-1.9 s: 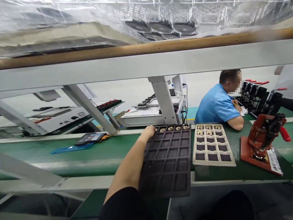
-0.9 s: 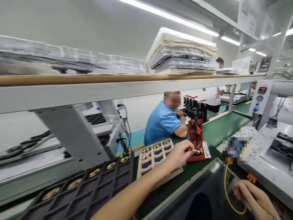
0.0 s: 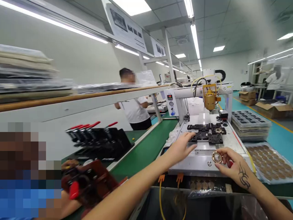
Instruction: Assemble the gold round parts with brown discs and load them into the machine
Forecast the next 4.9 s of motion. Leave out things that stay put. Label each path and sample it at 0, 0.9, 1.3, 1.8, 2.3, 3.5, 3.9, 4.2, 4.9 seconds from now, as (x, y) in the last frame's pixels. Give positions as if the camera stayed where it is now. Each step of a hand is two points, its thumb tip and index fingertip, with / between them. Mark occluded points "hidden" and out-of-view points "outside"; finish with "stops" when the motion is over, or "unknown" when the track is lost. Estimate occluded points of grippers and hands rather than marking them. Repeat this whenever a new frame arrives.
gold round part: (217, 158) (242, 131) (219, 128) (217, 128) (218, 129) (215, 125) stops
gold round part: (219, 130) (219, 126) (202, 115) (176, 139) (175, 151) (209, 202) (209, 206) (210, 201) (202, 196)
left hand: (197, 146)/(199, 135) (222, 126)/(220, 124) (207, 119)/(205, 116) (179, 143)/(178, 137) (177, 156)/(177, 147) (211, 215)/(215, 201) outside/(215, 205) (212, 213)/(215, 200) (208, 203)/(204, 190)
right hand: (217, 164)/(215, 154) (236, 132)/(237, 130) (218, 129)/(218, 128) (217, 130)/(217, 129) (217, 129)/(218, 127) (215, 193)/(212, 191) (222, 202)/(215, 202) (229, 214)/(225, 213) (218, 190)/(222, 195)

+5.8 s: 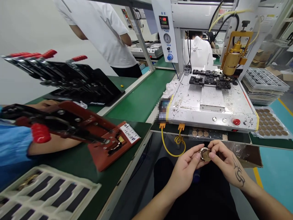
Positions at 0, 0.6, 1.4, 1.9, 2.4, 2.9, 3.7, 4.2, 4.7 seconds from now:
gold round part: (205, 154) (207, 157) (202, 151) (194, 153) (184, 147) (146, 139) (123, 136) (115, 140) (110, 150)
gold round part: (114, 145) (114, 145) (114, 145) (114, 145) (114, 145) (114, 145) (106, 149) outside hidden
brown disc: (206, 156) (207, 157) (202, 151) (194, 153) (184, 148) (146, 139) (123, 136) (115, 140) hidden
red-handled toggle press lever: (41, 133) (41, 133) (41, 133) (41, 133) (41, 133) outside (8, 91) (8, 91) hidden
left hand: (202, 154)/(205, 145) (205, 157)/(208, 147) (198, 152)/(194, 139) (194, 155)/(194, 156) (145, 149)/(141, 139) outside (111, 152)/(110, 149) unknown
right hand: (210, 152)/(213, 158) (210, 153)/(213, 160) (202, 151)/(204, 153) (194, 157)/(194, 145) (184, 155)/(178, 143) (145, 147)/(143, 137) (119, 143)/(121, 139) (107, 143)/(114, 139) unknown

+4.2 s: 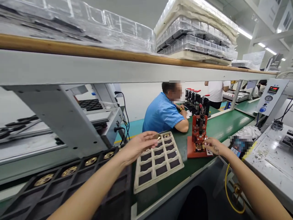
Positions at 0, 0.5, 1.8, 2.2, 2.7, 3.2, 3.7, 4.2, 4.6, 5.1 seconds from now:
gold round part: (157, 139) (105, 145) (119, 162) hidden hidden hidden hidden hidden hidden hidden
gold round part: hidden hidden (168, 142) (276, 188) outside hidden outside outside outside outside
red-handled toggle press lever: (201, 107) hidden (204, 124) stops
left hand: (159, 140)/(158, 135) (112, 144)/(108, 140) (168, 141)/(167, 141) (253, 181)/(258, 184) outside outside outside outside outside outside

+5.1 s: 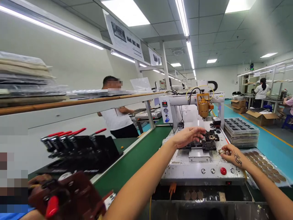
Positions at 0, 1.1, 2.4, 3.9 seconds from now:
gold round part: (222, 152) (222, 154) (214, 159) (220, 152)
white wiping cloth: hidden hidden (187, 185) (168, 143)
right hand: (222, 154)/(222, 152) (221, 151)/(223, 148) (182, 178)/(180, 183) (222, 154)/(224, 152)

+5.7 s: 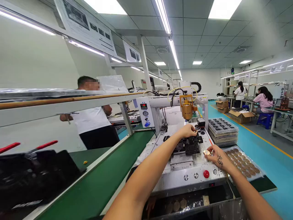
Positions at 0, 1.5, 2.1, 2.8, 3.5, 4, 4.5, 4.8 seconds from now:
gold round part: (196, 132) (152, 212) outside (182, 216) (181, 219) (181, 213) outside outside
gold round part: (207, 153) (190, 135) stops
brown disc: hidden hidden hidden hidden hidden (206, 205) (193, 218) outside
clear plastic strip of brown discs: (182, 205) (182, 205) (188, 203) (194, 201) (193, 204) (193, 207) (179, 210) (179, 210)
left hand: (198, 134)/(196, 132) outside/(156, 206) outside outside/(186, 215) outside/(184, 218) outside/(184, 207) outside/(175, 219) outside
right hand: (207, 155)/(208, 153) (220, 167)/(225, 165) (189, 212)/(186, 211) outside (207, 207)/(207, 208) (203, 205)/(203, 202) (191, 214)/(196, 217) (191, 219)/outside

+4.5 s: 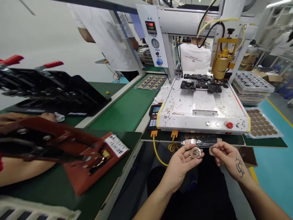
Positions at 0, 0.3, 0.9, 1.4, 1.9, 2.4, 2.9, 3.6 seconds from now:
gold round part: (195, 153) (196, 158) (195, 160) (196, 161) (197, 164) (198, 164) (195, 163) (195, 164)
brown disc: (212, 150) (211, 154) (208, 160) (204, 161) (198, 165) (198, 165) (197, 165) (195, 165)
left hand: (202, 162)/(195, 147) (193, 156)/(197, 150) (191, 158)/(196, 150) (192, 161)/(197, 152) (194, 163)/(199, 153) (197, 165)/(200, 154) (197, 167)/(197, 150) (197, 173)/(194, 158)
right hand: (213, 148)/(213, 149) (212, 151)/(214, 156) (209, 155)/(213, 163) (206, 157)/(210, 163) (200, 160)/(204, 167) (201, 160)/(204, 167) (199, 165)/(195, 162) (196, 162)/(196, 161)

